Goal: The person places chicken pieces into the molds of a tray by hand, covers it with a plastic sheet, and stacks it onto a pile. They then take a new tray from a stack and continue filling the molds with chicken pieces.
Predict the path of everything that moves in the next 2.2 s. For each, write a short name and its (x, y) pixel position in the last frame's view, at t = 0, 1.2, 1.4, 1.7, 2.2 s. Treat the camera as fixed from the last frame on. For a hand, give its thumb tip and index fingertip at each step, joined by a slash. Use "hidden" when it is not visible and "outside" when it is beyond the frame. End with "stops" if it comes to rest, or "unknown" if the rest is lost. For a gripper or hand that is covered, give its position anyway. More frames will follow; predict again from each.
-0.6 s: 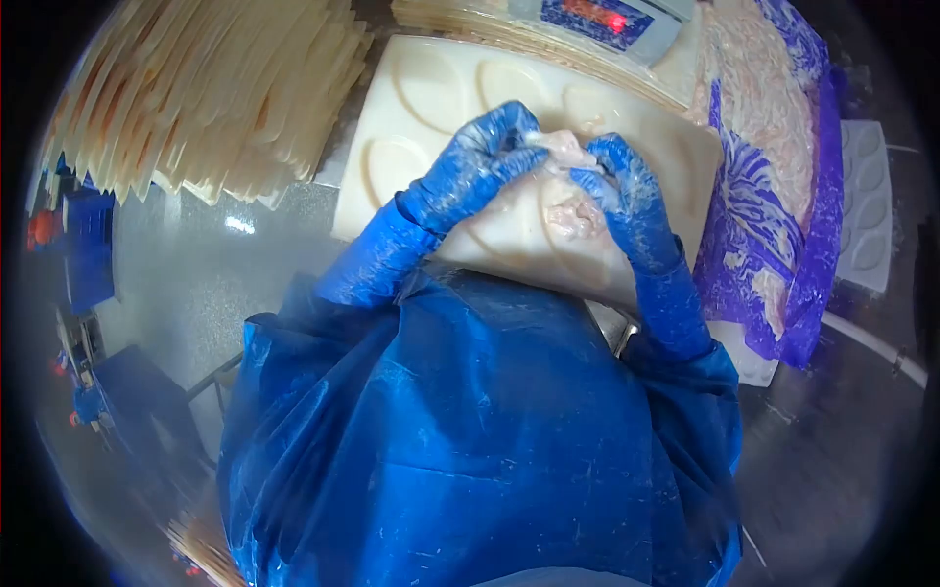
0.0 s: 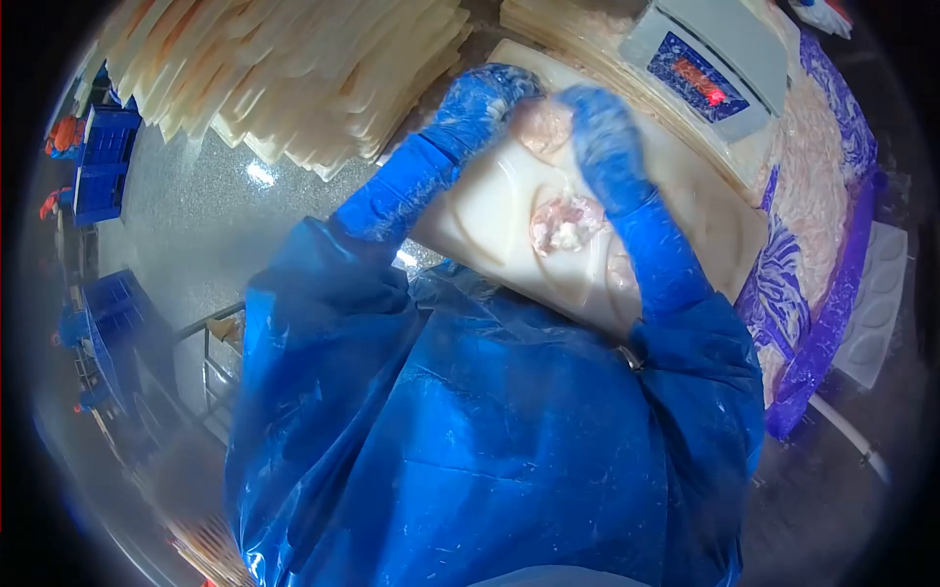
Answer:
pink chicken piece with white fat: (566, 225) (567, 230) (555, 224) (548, 226) (478, 194)
left hand: (507, 100)/(533, 88) (541, 224)/(544, 197) (550, 233)/(555, 205) (537, 210)/(537, 202) (455, 226)/(472, 213)
right hand: (571, 128)/(558, 109) (596, 253)/(599, 230) (573, 230)/(576, 210) (564, 207)/(564, 201) (501, 210)/(485, 183)

